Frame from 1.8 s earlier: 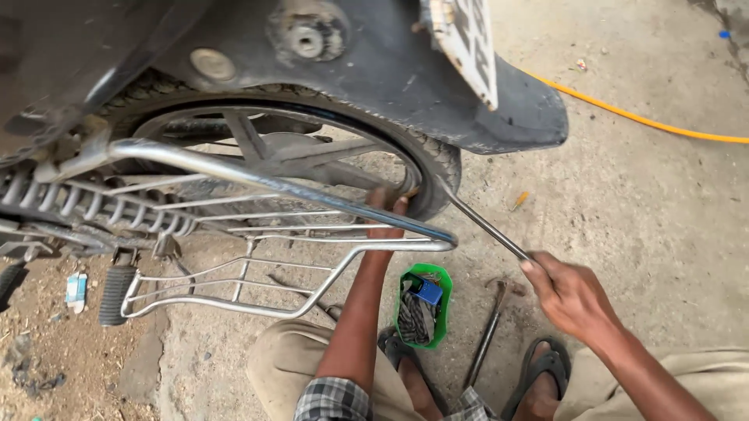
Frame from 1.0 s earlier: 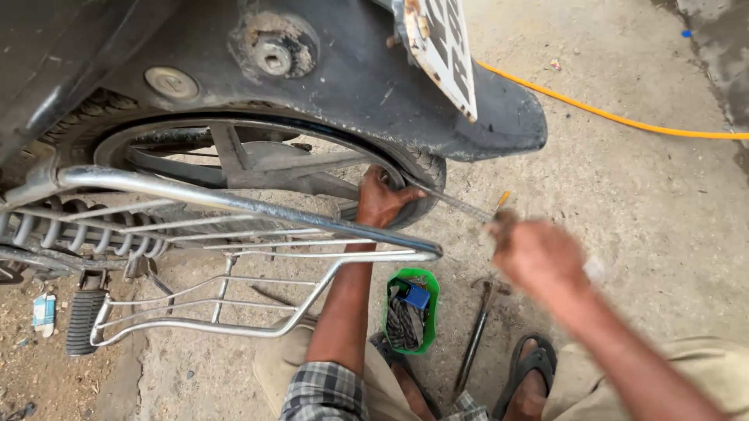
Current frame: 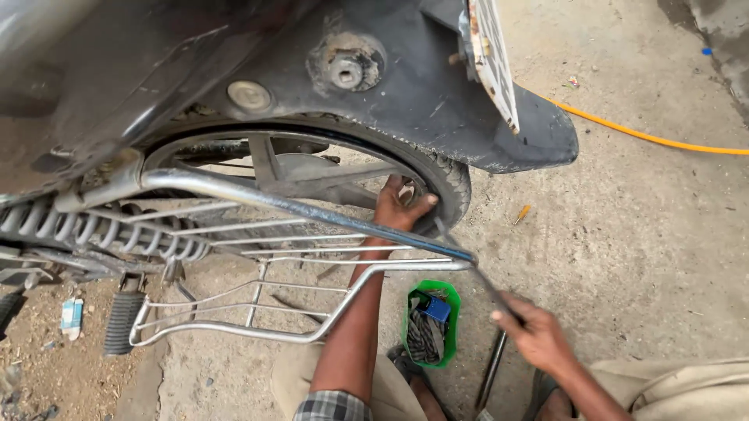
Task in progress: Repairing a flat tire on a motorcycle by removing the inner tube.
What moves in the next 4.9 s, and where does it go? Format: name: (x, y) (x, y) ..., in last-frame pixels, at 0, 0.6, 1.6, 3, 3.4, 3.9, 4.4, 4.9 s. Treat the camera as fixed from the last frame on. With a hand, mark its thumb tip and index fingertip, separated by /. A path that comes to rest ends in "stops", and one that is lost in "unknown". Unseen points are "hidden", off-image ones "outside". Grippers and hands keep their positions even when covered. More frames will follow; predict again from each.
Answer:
shiny steel tire lever: (482, 278) (488, 226) (390, 259) (682, 227) (619, 234) (580, 242) (573, 243) (570, 267)
dark flat iron bar: hidden hidden hidden (603, 215) (734, 222) stops
rusty iron rod with looped end: (300, 310) (300, 310) (300, 310) (300, 310) (312, 308) (293, 307) (388, 303) (608, 264)
motorcycle rear wheel with tire: (293, 178) (286, 181) (299, 189) (291, 193) stops
left hand: (428, 194)/(410, 173) (445, 209)/(411, 184) (401, 200)/(406, 207) (598, 287)/(608, 276) (333, 303)/(320, 311) (331, 319)/(304, 331) (390, 318)/(389, 316) (487, 281)/(482, 268)
right hand: (491, 316)/(497, 295) (526, 251)/(525, 242) (384, 282)/(384, 282) (649, 249)/(647, 252) (600, 248)/(595, 250) (564, 257)/(558, 259) (559, 258)/(551, 259) (572, 288)/(565, 276)

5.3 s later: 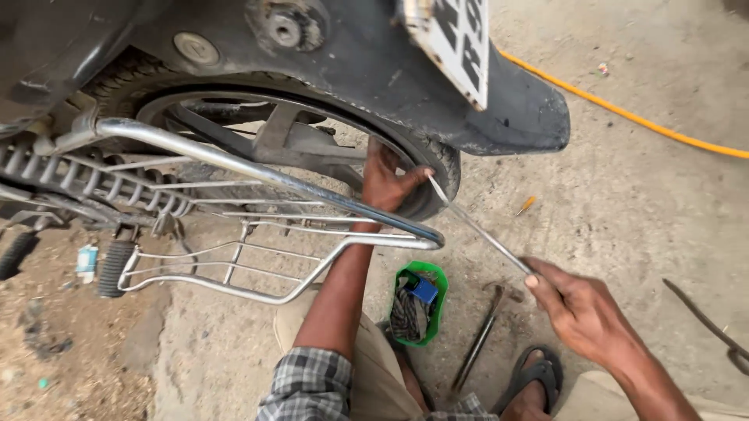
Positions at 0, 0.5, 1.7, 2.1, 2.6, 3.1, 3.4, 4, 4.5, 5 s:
shiny steel tire lever: (489, 239) (469, 185) (476, 263) (465, 200) (465, 182) (418, 211) (409, 209) (477, 290) (484, 251) (483, 207)
motorcycle rear wheel with tire: (287, 143) (293, 153) (296, 156) (288, 153) (289, 158) (293, 146) (288, 145) (291, 154) (282, 153) (290, 148)
left hand: (430, 168)/(391, 124) (439, 168)/(407, 134) (397, 156)/(405, 154) (432, 174)/(418, 146) (435, 168)/(412, 149) (367, 145)/(396, 149) (363, 148)/(395, 154) (426, 166)/(415, 145) (434, 190)/(408, 166) (430, 152)/(405, 133)
right hand: (528, 278)/(527, 261) (512, 208)/(514, 200) (488, 295)/(488, 272) (497, 230)/(496, 217) (490, 200)/(491, 200) (418, 252)/(415, 268) (400, 245)/(396, 261) (476, 315)/(474, 306) (511, 289)/(509, 272) (511, 225)/(509, 220)

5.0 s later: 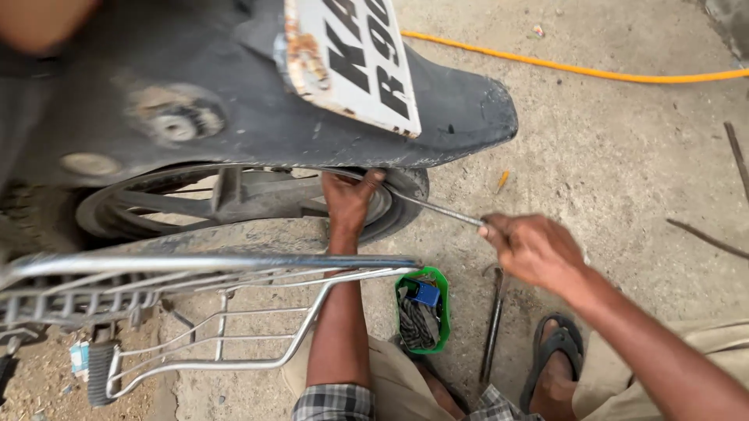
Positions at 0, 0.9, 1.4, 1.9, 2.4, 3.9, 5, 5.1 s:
shiny steel tire lever: (451, 214) (405, 285) (449, 211) (424, 233) (445, 204) hidden (448, 213) (451, 206)
motorcycle rear wheel with tire: (240, 201) (236, 194) (244, 200) (247, 204) (248, 200) (260, 223) (242, 203) (241, 203)
left hand: (383, 172)/(353, 157) (382, 168)/(364, 155) (388, 171)/(362, 160) (390, 169)/(370, 156) (394, 168)/(368, 154) (347, 187)/(368, 169) (409, 196)/(380, 172) (411, 191)/(382, 171)
right hand: (483, 228)/(480, 220) (414, 309)/(408, 282) (481, 231)/(474, 218) (437, 261)/(440, 254) (460, 214)/(461, 210) (361, 266)/(364, 261) (487, 234)/(493, 232) (489, 222)/(499, 226)

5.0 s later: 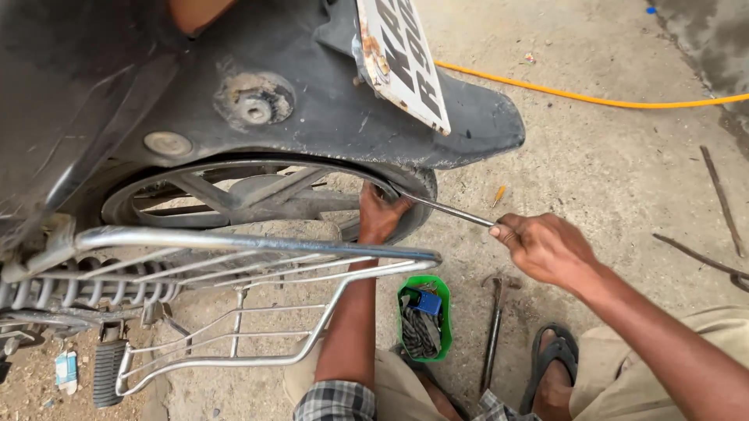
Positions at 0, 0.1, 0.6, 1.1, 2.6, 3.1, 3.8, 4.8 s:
shiny steel tire lever: (456, 213) (460, 206) (468, 203) (465, 243) (512, 294) (475, 233) (469, 193) (400, 250)
left hand: (417, 198)/(389, 176) (419, 194)/(390, 175) (412, 193)/(385, 176) (391, 205)/(377, 179) (424, 220)/(392, 191) (382, 182)/(342, 158) (401, 172)/(337, 148) (345, 183)/(338, 153)
right hand: (494, 232)/(498, 231) (496, 220)/(504, 225) (494, 215)/(503, 223) (479, 269)/(477, 240) (537, 332)/(530, 308) (515, 262)/(505, 241) (511, 213)/(502, 210) (396, 291)/(396, 289)

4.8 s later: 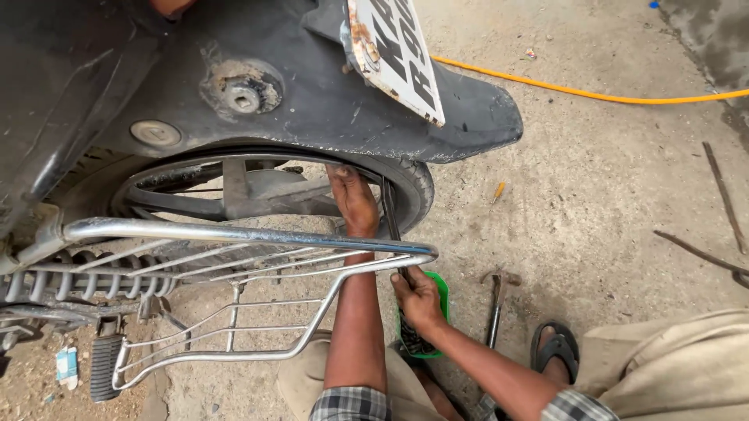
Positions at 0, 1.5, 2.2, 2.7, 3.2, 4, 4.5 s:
shiny steel tire lever: (394, 236) (494, 278) (477, 177) (415, 242) (413, 248) hidden hidden
motorcycle rear wheel with tire: (255, 196) (252, 200) (253, 198) (262, 195) (267, 196) (272, 203) (288, 210)
left hand: (338, 169)/(332, 141) (405, 184)/(371, 155) (406, 172)/(368, 154) (399, 187)/(383, 168) (341, 183)/(344, 159) (402, 178)/(350, 147) (440, 219)/(391, 190)
right hand: (390, 276)/(390, 274) (542, 330)/(526, 292) (536, 203)/(515, 184) (437, 304)/(436, 272) (425, 290)/(429, 289) (418, 214)/(434, 175) (433, 253)/(441, 237)

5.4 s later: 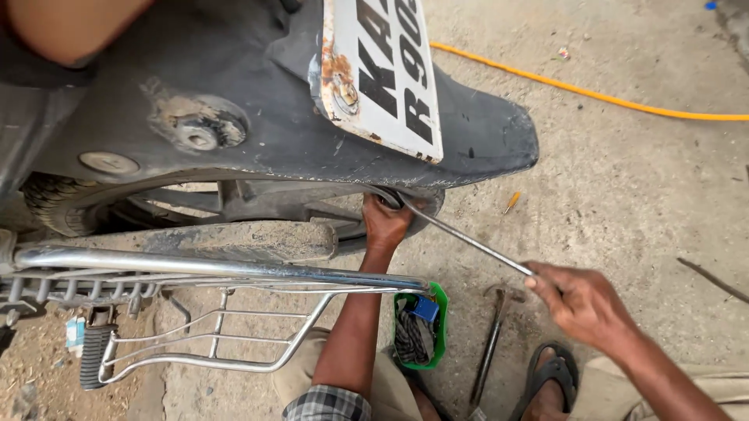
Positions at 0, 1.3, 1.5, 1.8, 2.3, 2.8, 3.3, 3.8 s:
shiny steel tire lever: (474, 242) (420, 249) (476, 280) (584, 257) (561, 215) stops
green plastic tub of tools: (419, 326) (419, 326) (419, 326) (419, 326) (419, 326) (432, 301) (579, 286) (574, 269)
motorcycle rear wheel with tire: (240, 208) (239, 208) (234, 204) (294, 205) (295, 211) (295, 217) (260, 221) (250, 219)
left hand: (424, 201)/(395, 186) (381, 210)/(373, 199) (388, 210)/(380, 194) (365, 196)/(373, 193) (351, 176)/(359, 177) (343, 185)/(353, 177) (339, 186)/(347, 180) (300, 178)/(308, 167)
right hand: (531, 279)/(523, 265) (443, 281)/(450, 276) (500, 301)/(511, 303) (573, 300)/(580, 303) (468, 299)/(479, 298) (458, 315)/(457, 301) (601, 285)/(604, 275) (412, 168)/(400, 167)

